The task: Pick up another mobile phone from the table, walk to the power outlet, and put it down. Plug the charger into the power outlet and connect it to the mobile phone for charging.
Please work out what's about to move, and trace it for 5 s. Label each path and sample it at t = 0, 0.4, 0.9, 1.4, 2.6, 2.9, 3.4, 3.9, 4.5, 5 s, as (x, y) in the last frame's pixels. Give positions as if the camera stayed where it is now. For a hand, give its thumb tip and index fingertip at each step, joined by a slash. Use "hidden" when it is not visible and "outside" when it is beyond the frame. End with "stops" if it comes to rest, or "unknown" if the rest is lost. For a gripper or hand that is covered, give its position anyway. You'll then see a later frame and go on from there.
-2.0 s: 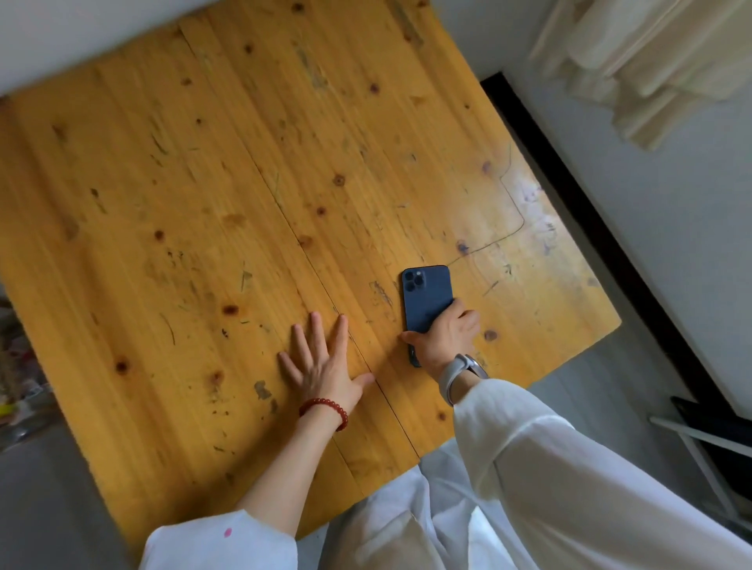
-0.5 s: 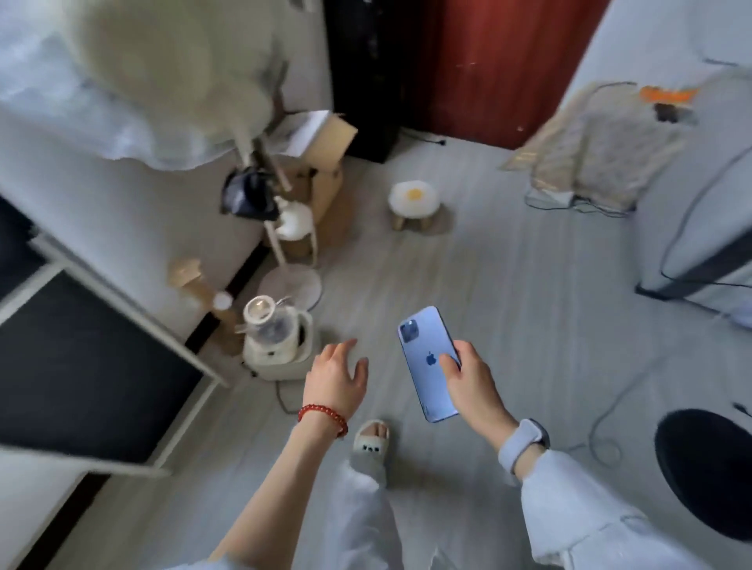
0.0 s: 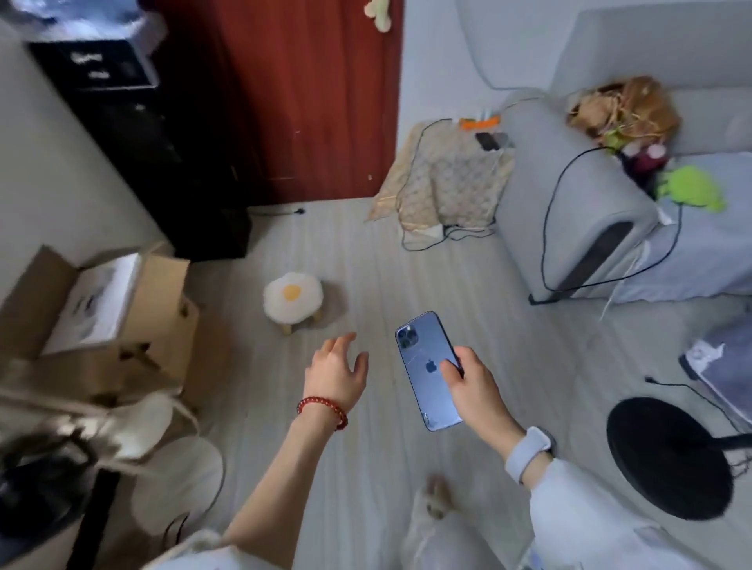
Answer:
blue smartphone: (431, 370) (489, 200) (482, 127) (493, 105) (470, 139) stops
black charging cable: (398, 206) (398, 206) (398, 206) (398, 206) (398, 206) (398, 206) (398, 206) (398, 189) (409, 200) (428, 189)
white charging cable: hidden (452, 176) (452, 176) (452, 176) (452, 176) (460, 170) (485, 153) (478, 139) stops
left hand: (361, 352)/(351, 333) (444, 186)/(437, 179) (438, 112)/(432, 112) (462, 99)/(458, 103) (455, 141)/(456, 142) (461, 141)/(463, 141) (476, 144)/(478, 147) (438, 131)/(430, 124) (437, 128)/(434, 129) (457, 102)/(459, 103)
right hand: (444, 359)/(445, 362) (496, 194)/(495, 195) (488, 122)/(488, 125) (497, 101)/(497, 105) (479, 138)/(476, 140) (477, 132)/(476, 136) (488, 131)/(486, 137) (480, 108)/(478, 106) (483, 115)/(477, 118) (465, 110)/(459, 105)

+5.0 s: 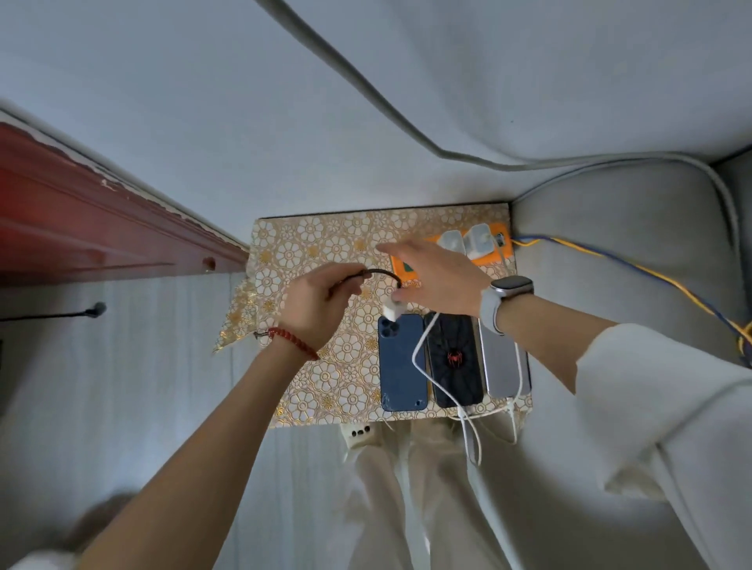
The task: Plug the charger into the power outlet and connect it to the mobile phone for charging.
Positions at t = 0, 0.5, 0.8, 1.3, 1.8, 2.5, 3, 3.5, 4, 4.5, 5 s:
white charger adapter: (394, 308) (432, 249) (436, 234) (425, 250) (421, 254) stops
black charging cable: (348, 280) (349, 267) (330, 274) (334, 266) (332, 270) (337, 293) (341, 295) (319, 360) (298, 398) (347, 320) (262, 390)
left hand: (354, 276)/(365, 265) (363, 269)/(361, 265) (332, 278)/(332, 277) (324, 269)/(326, 266) (319, 269)/(321, 266) (321, 290)/(322, 285) (321, 290)/(322, 286) (292, 389)/(289, 386) (278, 489)/(280, 493) (273, 543)/(278, 479) (137, 549)/outside
right hand: (388, 294)/(375, 244) (427, 233)/(419, 232) (440, 223)/(435, 225) (432, 232)/(418, 230) (426, 244)/(421, 237) (427, 250)/(423, 246) (431, 255)/(428, 253) (432, 270)/(422, 239) (380, 495)/(345, 468) (333, 531)/(319, 550) outside

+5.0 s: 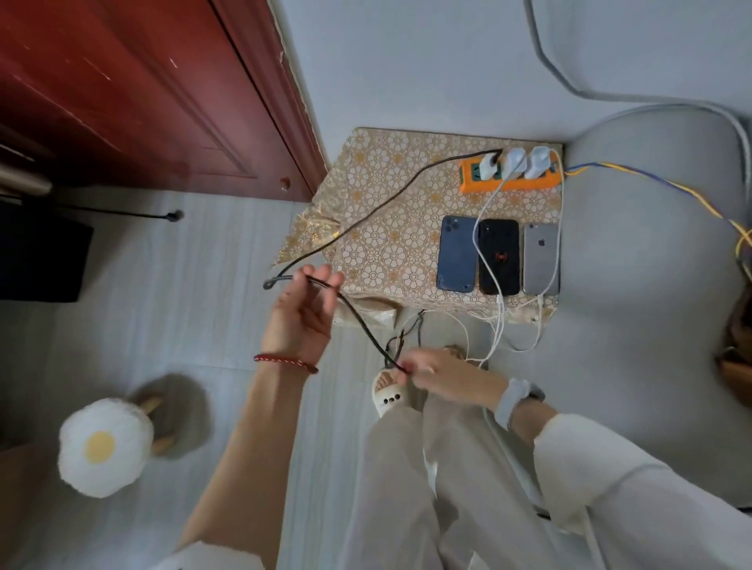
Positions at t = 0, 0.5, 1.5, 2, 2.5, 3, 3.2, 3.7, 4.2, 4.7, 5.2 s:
black charging cable: (323, 284) (311, 298) (286, 340) (335, 312) (328, 288) (329, 290) (329, 294) (322, 290) (332, 294) (352, 295) (361, 294)
left hand: (305, 270)/(314, 271) (350, 304)/(371, 312) (246, 323)/(235, 319) (320, 326)/(330, 318) (338, 319)/(319, 290) (406, 340)/(412, 333) (400, 354)/(405, 346) (417, 295)/(416, 277) (406, 354)/(406, 355) (433, 276)/(437, 264) (444, 283)/(448, 283)
right hand: (401, 374)/(394, 381) (396, 344)/(397, 365) (470, 354)/(469, 371) (443, 344)/(441, 352) (453, 341)/(460, 351) (478, 298)/(454, 316) (472, 281)/(457, 283) (424, 325)/(417, 325) (460, 344)/(451, 347) (473, 295)/(465, 307) (479, 302)/(469, 309)

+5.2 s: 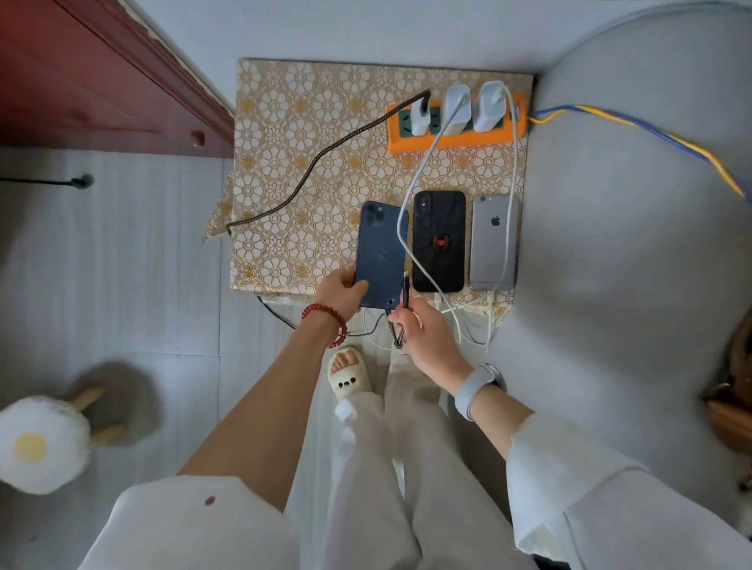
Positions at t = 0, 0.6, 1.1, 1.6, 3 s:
blue smartphone: (381, 255) (322, 266) (309, 263) (318, 262) (388, 239)
black charging cable: (259, 299) (218, 259) (208, 251) (211, 247) (258, 215)
white charging cable: (401, 235) (401, 235) (401, 235) (401, 235) (483, 213)
left hand: (363, 283)/(369, 282) (316, 298)/(312, 299) (307, 293)/(299, 295) (316, 299)/(305, 296) (374, 271)/(361, 268)
right hand: (403, 309)/(391, 319) (356, 329)/(349, 345) (338, 319)/(325, 327) (345, 320)/(341, 342) (477, 235)/(473, 237)

